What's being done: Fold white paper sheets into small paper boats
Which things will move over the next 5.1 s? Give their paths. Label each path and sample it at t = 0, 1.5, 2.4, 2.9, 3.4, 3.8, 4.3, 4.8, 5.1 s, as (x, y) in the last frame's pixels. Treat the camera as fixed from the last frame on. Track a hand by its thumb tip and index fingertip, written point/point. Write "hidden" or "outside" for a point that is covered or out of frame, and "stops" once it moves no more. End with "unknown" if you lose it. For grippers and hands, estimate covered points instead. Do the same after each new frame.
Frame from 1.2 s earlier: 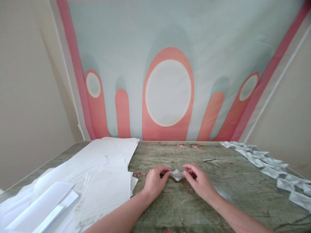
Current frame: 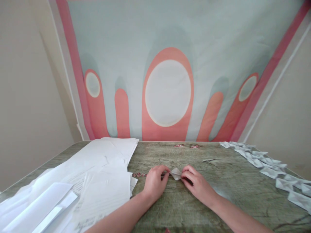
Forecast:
small white paper boat: (176, 173) (177, 173) (227, 145) (229, 147) (229, 150) stops
small white paper sheet: hidden hidden hidden hidden hidden hidden outside (98, 232) (102, 229)
left hand: (167, 174)/(171, 174) (169, 174)/(172, 175) (168, 174)/(171, 169) (168, 175)/(172, 172) (169, 175)/(173, 173) (168, 175)/(173, 172) outside/(156, 205) (113, 219)/(116, 192) (112, 211)/(116, 199)
right hand: (184, 179)/(181, 181) (184, 170)/(183, 173) (232, 144)/(231, 142) (235, 144)/(235, 142) (206, 152)/(205, 149) (181, 194)/(179, 195) (179, 226)/(170, 216) (180, 220)/(170, 216) (181, 220)/(169, 216)

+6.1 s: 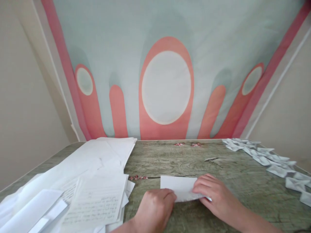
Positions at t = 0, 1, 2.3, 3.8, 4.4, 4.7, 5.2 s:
small white paper sheet: (181, 188) (183, 195) (184, 191) (183, 191) (183, 191) (184, 191) (181, 189)
left hand: (172, 202)/(177, 202) (170, 188)/(176, 187) unknown
right hand: (202, 193)/(195, 197) (196, 190)/(198, 199) (197, 187)/(197, 191) (196, 188)/(194, 190) (196, 189)/(194, 190) (196, 189)/(195, 190) (193, 198)/(187, 201)

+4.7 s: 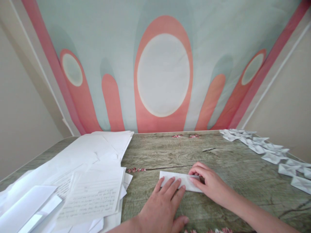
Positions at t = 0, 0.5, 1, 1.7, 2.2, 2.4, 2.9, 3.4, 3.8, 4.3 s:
small white paper sheet: (181, 181) (179, 179) (177, 175) stops
right hand: (193, 178)/(192, 179) (190, 187)/(184, 191) (190, 187)/(182, 185) (193, 192)/(179, 185) (189, 194)/(180, 187) (188, 195)/(180, 187) (204, 191)/(196, 188) (208, 188)/(203, 190) (194, 199)/(182, 187) (195, 199)/(182, 186)

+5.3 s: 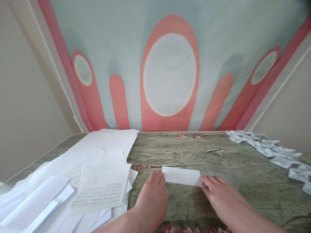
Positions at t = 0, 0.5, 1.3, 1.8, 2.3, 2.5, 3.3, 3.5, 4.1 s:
small white paper sheet: (182, 176) (183, 176) (184, 178) (182, 184) (182, 190) (182, 186) (181, 174) (182, 173) (181, 169)
left hand: (167, 197)/(165, 183) (169, 195)/(166, 186) (170, 182)/(170, 181) (170, 185)/(180, 173) (167, 187)/(176, 183) (168, 190)/(175, 180) (174, 180)/(172, 188) (173, 177)/(169, 189) (189, 205)/(191, 178)
right hand: (212, 192)/(206, 195) (195, 182)/(193, 171) (196, 185)/(199, 182) (190, 203)/(190, 197) (202, 189)/(185, 186) (198, 187)/(185, 185) (194, 177)/(197, 185) (195, 174)/(200, 184) (192, 170)/(199, 179)

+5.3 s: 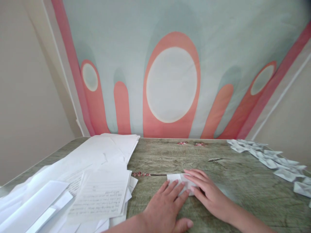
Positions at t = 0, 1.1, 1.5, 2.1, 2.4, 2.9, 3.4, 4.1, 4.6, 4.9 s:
left hand: (192, 227)/(191, 193) (191, 226)/(190, 194) (189, 223)/(190, 194) (184, 219)/(187, 193) unknown
right hand: (193, 188)/(184, 178) (191, 193)/(185, 181) (190, 193)/(185, 183) (195, 186)/(189, 173) (196, 187)/(190, 173) (195, 187)/(189, 176) (190, 198)/(183, 186) (189, 198)/(183, 189) (190, 200)/(184, 193) (189, 200)/(183, 193)

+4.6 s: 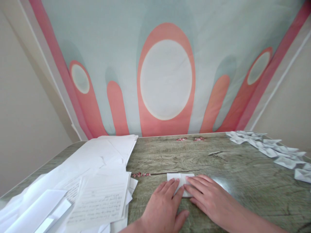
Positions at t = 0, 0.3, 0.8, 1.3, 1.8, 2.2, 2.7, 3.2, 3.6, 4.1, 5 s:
small white paper sheet: (182, 183) (182, 183) (180, 177) (180, 177) (181, 179) (180, 179) (180, 178) (179, 179) (179, 179) (177, 177) (177, 176)
left hand: (188, 216)/(186, 189) (192, 224)/(186, 190) (187, 208)/(184, 183) (189, 212)/(184, 184) (191, 214)/(183, 184) (189, 213)/(183, 184) (190, 213)/(186, 191) (183, 205)/(178, 192) (173, 198)/(167, 192) (186, 208)/(183, 189) (180, 201)/(181, 188)
right hand: (191, 197)/(185, 190) (191, 197)/(185, 191) (193, 198)/(183, 189) (193, 201)/(181, 190) (197, 209)/(194, 194) (196, 195)/(193, 198) (193, 194)/(184, 191) (193, 195)/(186, 194) (192, 196)/(185, 192) (197, 195)/(185, 191) (192, 189)/(184, 190)

